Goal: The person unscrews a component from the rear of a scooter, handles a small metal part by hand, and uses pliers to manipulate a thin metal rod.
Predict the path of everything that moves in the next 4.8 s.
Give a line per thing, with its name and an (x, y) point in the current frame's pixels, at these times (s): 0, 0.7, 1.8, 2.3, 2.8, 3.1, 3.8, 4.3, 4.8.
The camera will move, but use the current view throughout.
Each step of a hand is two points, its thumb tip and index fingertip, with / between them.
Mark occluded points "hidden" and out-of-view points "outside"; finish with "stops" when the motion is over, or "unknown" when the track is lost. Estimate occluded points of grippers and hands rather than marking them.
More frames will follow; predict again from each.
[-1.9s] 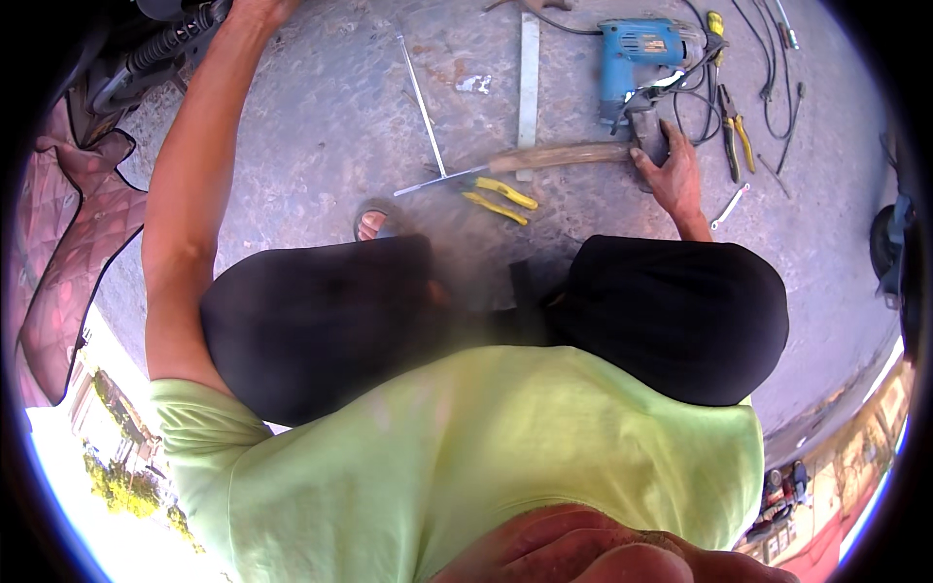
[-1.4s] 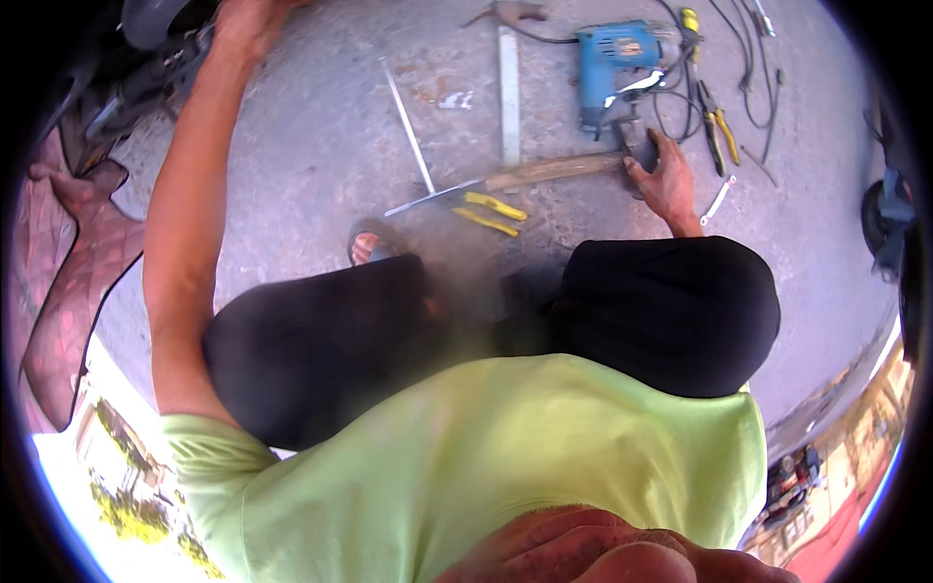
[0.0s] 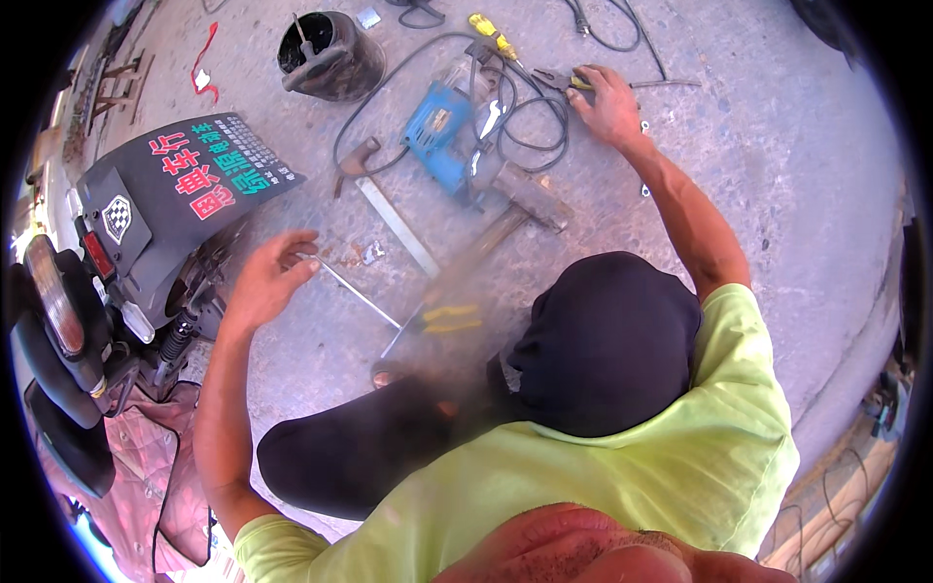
black T-handle screwdriver: (312, 61) (312, 61) (312, 61) (326, 17) (358, 210) (295, 275) (264, 245) (258, 247) (256, 251)
left hand: (312, 268)/(310, 235) (459, 141)/(424, 83) (280, 270)/(277, 254) (199, 274)/(204, 256) (177, 246)/(188, 231) (175, 242)/(191, 225) stops
right hand: (575, 91)/(582, 71) (573, 95)/(579, 72) (344, 73)/(311, 41) (326, 39)/(327, 8) (346, 192)/(346, 165) (282, 265)/(285, 243) (249, 253)/(244, 226) (244, 258)/(240, 230) (242, 262)/(239, 235)

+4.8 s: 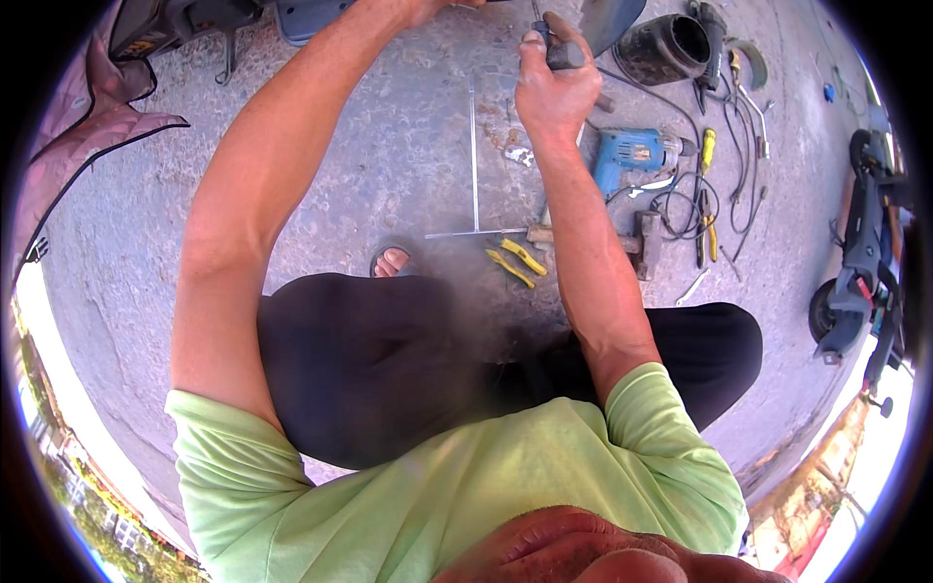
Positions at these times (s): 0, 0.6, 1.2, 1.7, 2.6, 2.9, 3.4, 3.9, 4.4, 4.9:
black T-handle screwdriver: (557, 52) (559, 53) (557, 53) (556, 51) (553, 51) (524, 55) (549, 30) (586, 18) (520, 51) (556, 32)
right hand: (530, 35)/(545, 22) (532, 38)/(548, 22) (530, 37)/(547, 20) (530, 35)/(547, 19) (522, 28)/(520, 12) (544, 24)/(524, 5) (541, 30)/outside (548, 18)/outside (543, 15)/(529, 2) (537, 21)/outside

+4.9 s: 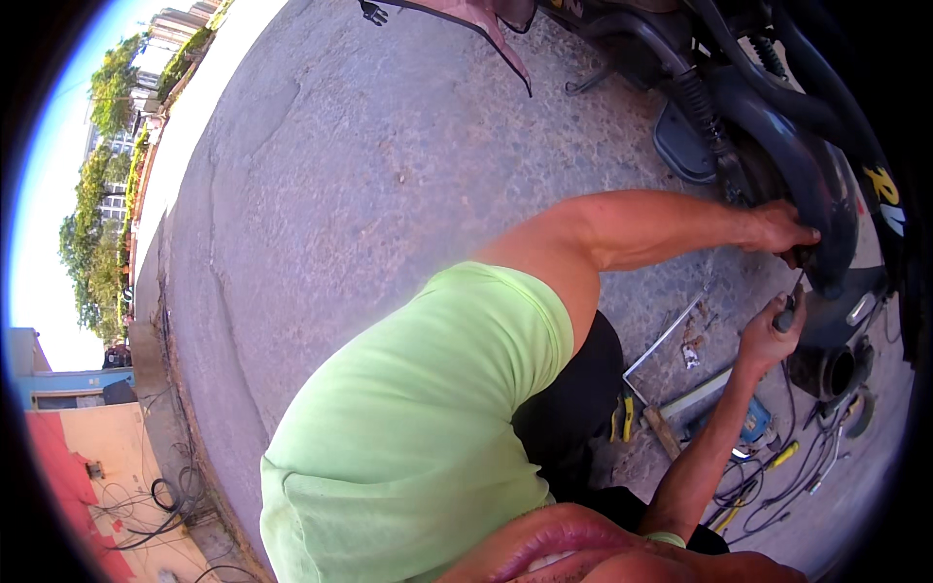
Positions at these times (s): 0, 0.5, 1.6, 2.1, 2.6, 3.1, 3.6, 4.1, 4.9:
right hand: (785, 295)/(805, 283) (790, 304)/(799, 288) (780, 295)/(799, 284) (792, 304)/(796, 277) (798, 312)/(797, 280) (784, 293)/(799, 287) (803, 310)/(798, 297) (806, 312)/(804, 280) (780, 289)/(796, 280)

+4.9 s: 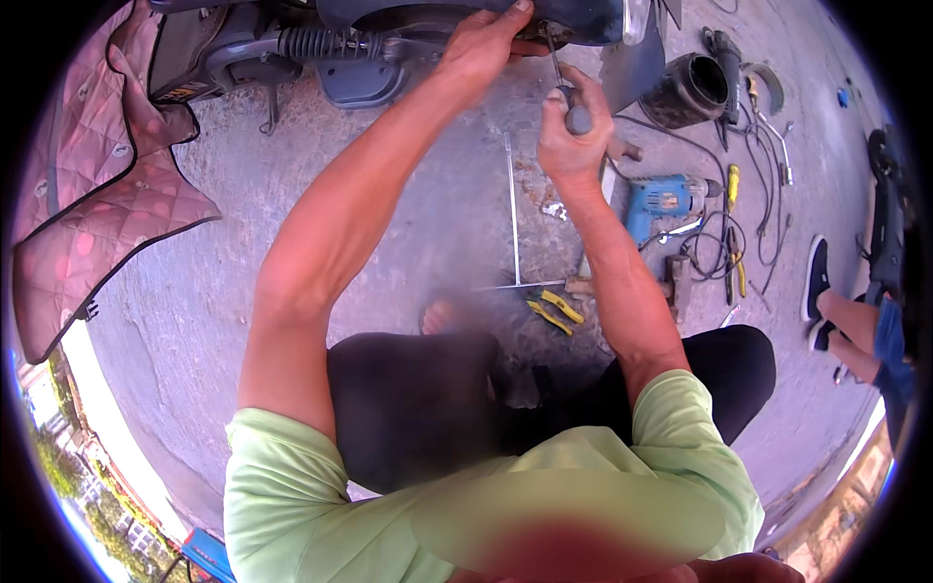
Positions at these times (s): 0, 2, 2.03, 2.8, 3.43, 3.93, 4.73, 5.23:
black T-handle screwdriver: (576, 111) (557, 121) (555, 121) (562, 114) (601, 91) (562, 117) (569, 118) (583, 119)
right hand: (555, 90)/(564, 65) (574, 86)/(557, 75) (574, 86)/(559, 77) (551, 100)/(564, 59) (567, 80)/(569, 57) (577, 84)/(558, 69) (552, 100)/(564, 69) (552, 97)/(560, 69)

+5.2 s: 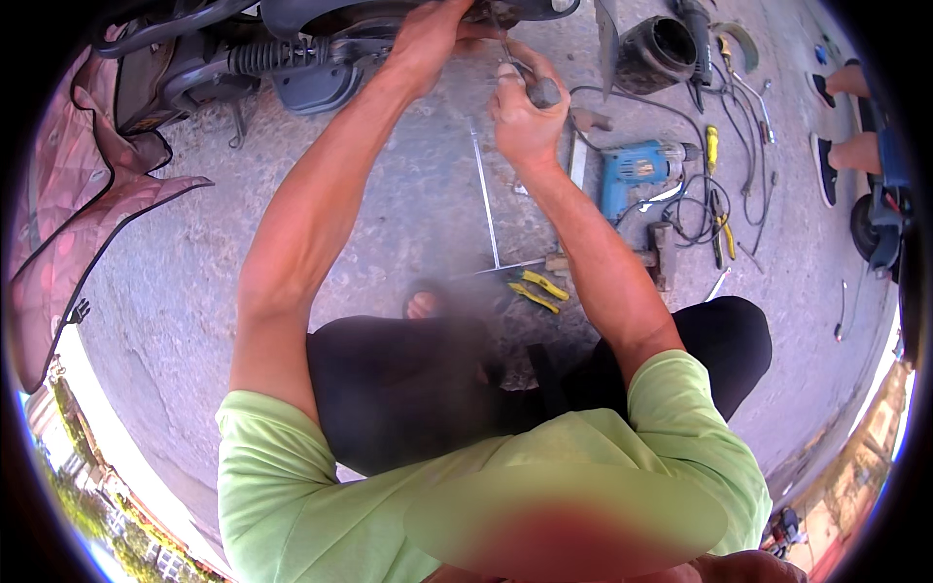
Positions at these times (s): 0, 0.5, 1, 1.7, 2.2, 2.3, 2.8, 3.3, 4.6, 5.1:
black T-handle screwdriver: (538, 87) (534, 93) (537, 97) (528, 94) (525, 95) (525, 94) (528, 105) stops
left hand: outside/(480, 6) outside/(475, 7) outside/(480, 2) (470, 8)/(477, 7) outside outside outside outside outside outside/(455, 1)
right hand: (504, 70)/(509, 42) (521, 65)/(504, 43) (516, 67)/(509, 48) (500, 74)/(501, 49) (500, 73)/(501, 49) (499, 73)/(500, 48) (518, 68)/(504, 46) (528, 65)/(510, 45) (514, 71)/(510, 52) (534, 68)/(514, 50)

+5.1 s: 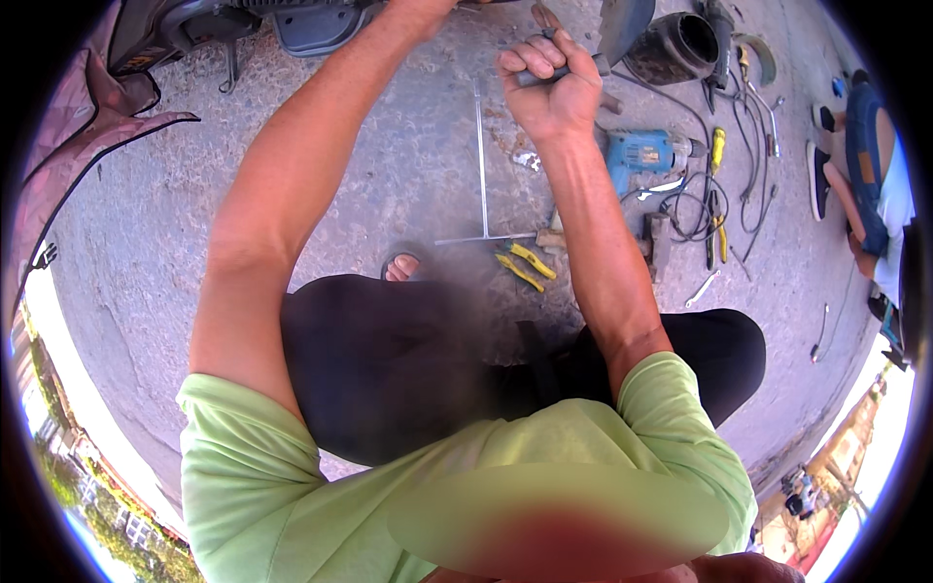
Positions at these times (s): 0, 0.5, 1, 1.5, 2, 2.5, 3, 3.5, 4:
black T-handle screwdriver: (554, 70) (542, 68) (546, 67) (539, 68) (561, 58) (549, 54) (537, 53) (549, 57) (556, 57)
right hand: (558, 33)/(540, 12) (556, 32)/(537, 14) (559, 32)/(540, 12) (553, 30)/(537, 11) (534, 32)/(531, 9) (522, 32)/(538, 10) (518, 32)/(536, 6) (535, 22)/(526, 7) (545, 20)/(541, 16)

